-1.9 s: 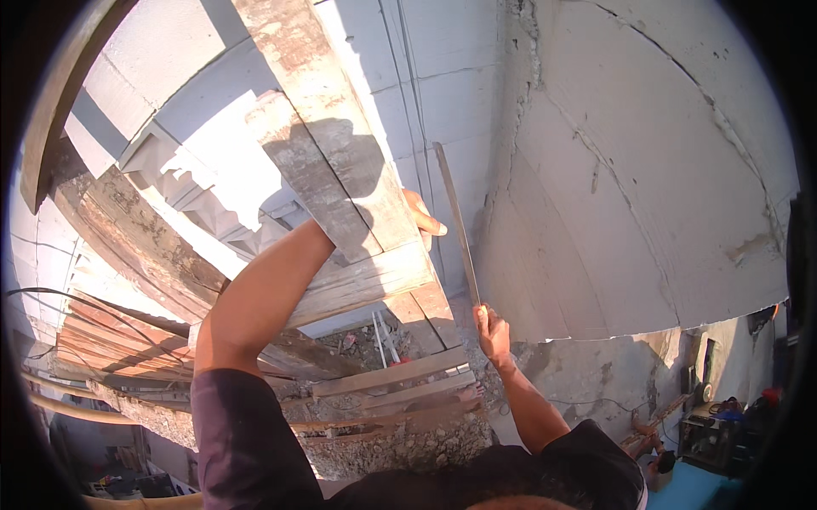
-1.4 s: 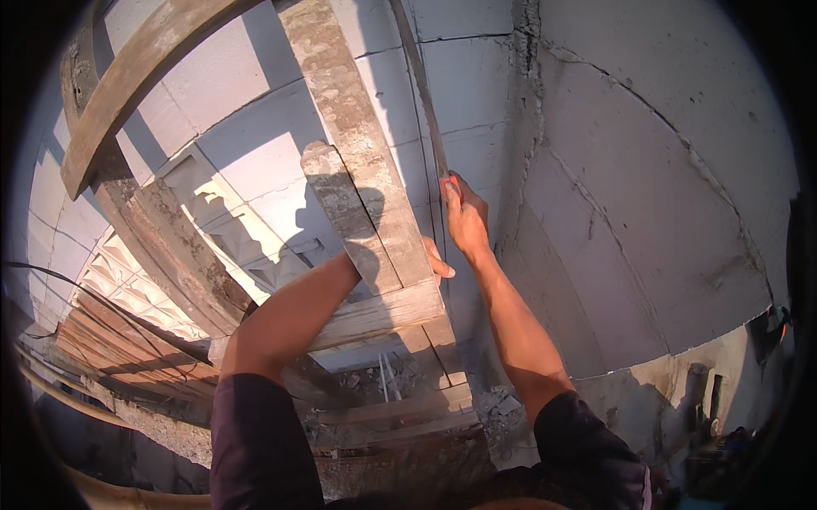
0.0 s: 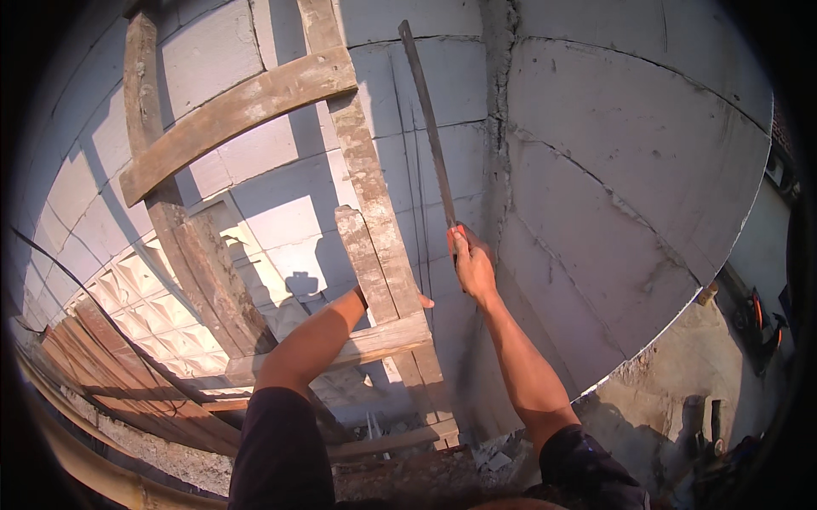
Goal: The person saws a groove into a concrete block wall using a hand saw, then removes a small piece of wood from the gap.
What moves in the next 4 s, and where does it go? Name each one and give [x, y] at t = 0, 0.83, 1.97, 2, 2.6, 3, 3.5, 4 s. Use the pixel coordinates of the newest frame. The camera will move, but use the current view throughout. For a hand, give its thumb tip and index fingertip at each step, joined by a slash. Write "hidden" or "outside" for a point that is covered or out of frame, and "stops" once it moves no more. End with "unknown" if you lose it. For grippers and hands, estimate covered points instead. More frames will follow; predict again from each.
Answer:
hand saw with orange and black handle: [434, 140] [431, 153] [430, 133] [430, 137] [456, 338] [436, 130] [451, 345] [443, 128]
left hand: [441, 308]/[424, 318] [442, 308]/[429, 321] [442, 311]/[430, 326] [441, 312]/[430, 327] [432, 318]/[421, 332] [445, 312]/[433, 326] [428, 319]/[417, 333] [445, 311]/[435, 324]
right hand: [459, 233]/[457, 239] [447, 237]/[449, 234] [448, 224]/[450, 220] [446, 225]/[448, 221] [473, 398]/[475, 396] [451, 215]/[453, 220] [463, 397]/[463, 403] [459, 224]/[458, 237]

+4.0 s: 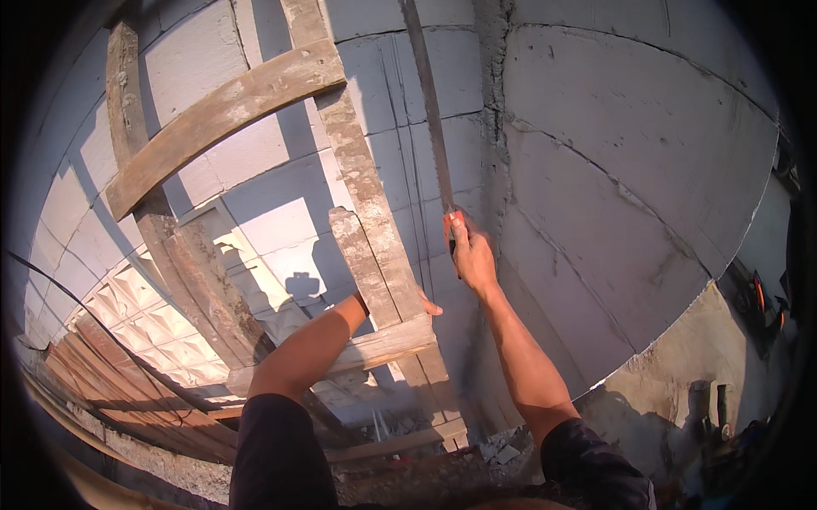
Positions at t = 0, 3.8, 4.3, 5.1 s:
hand saw with orange and black handle: [434, 122] [459, 372] [509, 410] [440, 61]
right hand: [456, 221]/[455, 234] [475, 406]/[477, 411] [515, 460]/[516, 461] [467, 176]/[462, 163]

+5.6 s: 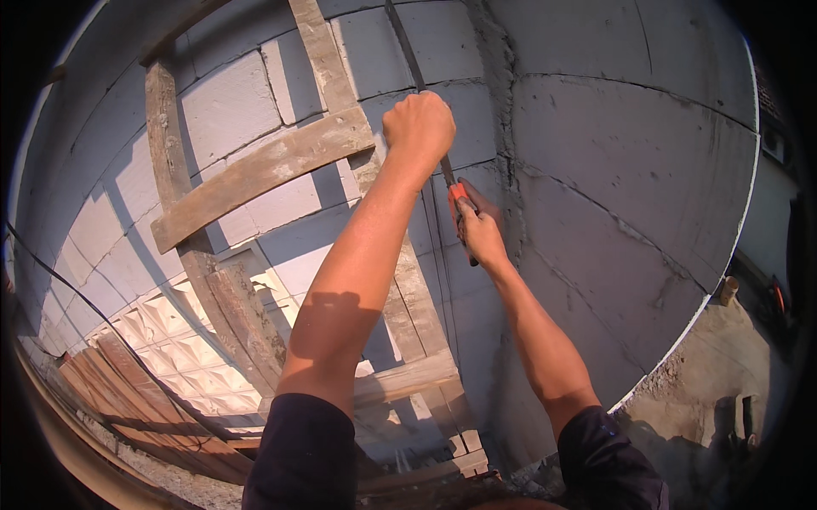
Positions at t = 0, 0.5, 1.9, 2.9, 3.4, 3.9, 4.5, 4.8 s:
hand saw with orange and black handle: [429, 107] [428, 96] [467, 284] [537, 198] [448, 96] [436, 106] [421, 110] [460, 286]
left hand: [445, 108]/[428, 117] [439, 115]/[430, 125] [480, 289]/[468, 290] [287, 118]/[262, 155] [286, 121]/[265, 156] [281, 125]/[259, 159] [273, 124]/[250, 159] [267, 125]/[247, 160]
right hand: [461, 200]/[461, 186] [458, 197]/[461, 179] [493, 358]/[493, 343] [511, 342]/[509, 323] [478, 203]/[479, 183] [461, 189]/[454, 199] [453, 208]/[454, 207] [482, 355]/[479, 343]

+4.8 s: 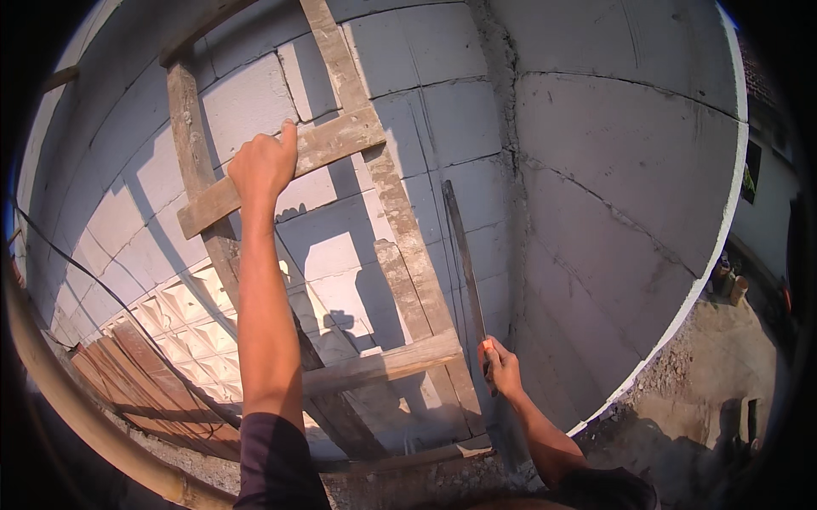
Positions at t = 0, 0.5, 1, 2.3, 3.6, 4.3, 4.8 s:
hand saw with orange and black handle: [468, 274] [438, 98] [451, 220] [480, 328] [451, 97] [482, 281] [437, 98]
right hand: [489, 341]/[486, 330] [465, 176]/[458, 176] [475, 293]/[474, 289] [501, 385]/[499, 376] [479, 183]/[467, 192] [497, 355]/[494, 344] [469, 179]/[467, 205]

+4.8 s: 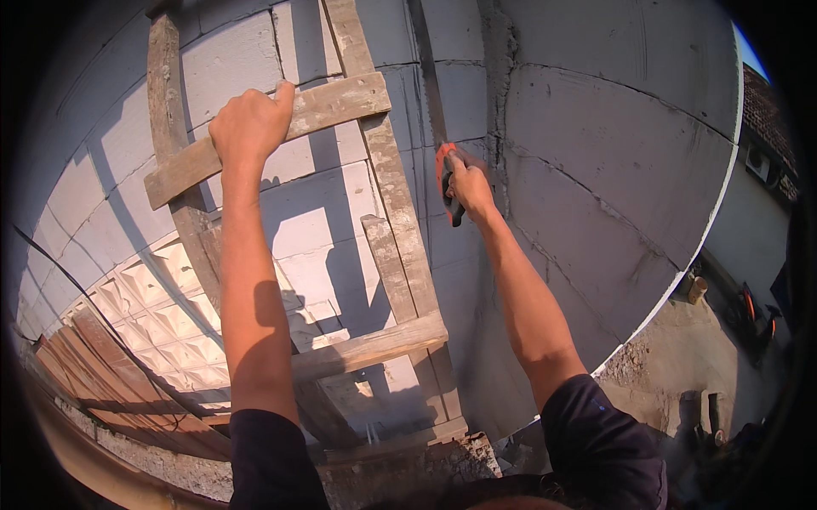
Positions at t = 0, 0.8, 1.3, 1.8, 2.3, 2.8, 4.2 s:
hand saw with orange and black handle: [429, 74] [424, 60] [408, 55] [422, 144] [439, 143] [411, 54] [406, 72]
right hand: [451, 159]/[447, 185] [446, 145]/[439, 142] [430, 133]/[423, 139] [436, 225]/[437, 220] [461, 250]/[456, 237] [428, 127]/[420, 132] [426, 155]/[420, 169]

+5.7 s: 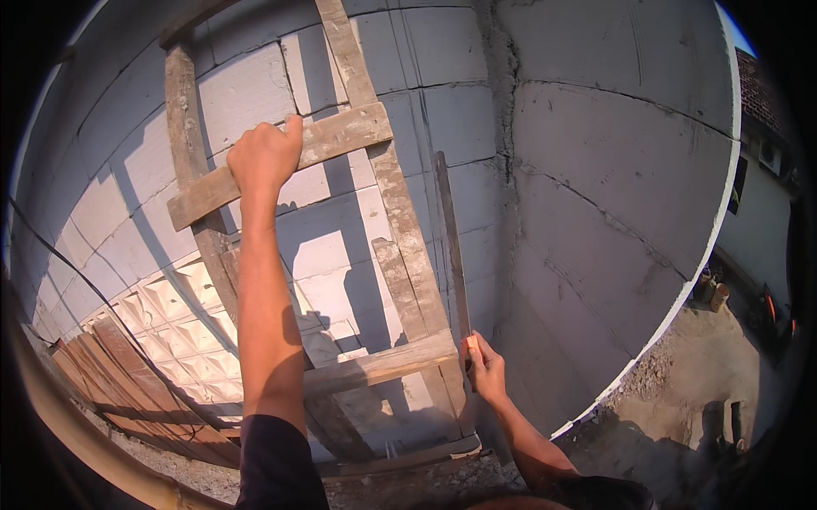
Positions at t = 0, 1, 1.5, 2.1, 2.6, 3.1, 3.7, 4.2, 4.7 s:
hand saw with orange and black handle: [457, 261] [452, 299] [421, 47] [456, 247] [419, 79] [462, 271] [415, 130] [440, 163] [431, 185]
right hand: [471, 344]/[473, 329] [475, 359]/[474, 348] [445, 116]/[439, 126] [478, 334]/[478, 319] [440, 155]/[439, 173] [477, 354]/[477, 338] [441, 215]/[440, 220] [468, 266]/[467, 248] [452, 264]/[449, 262]

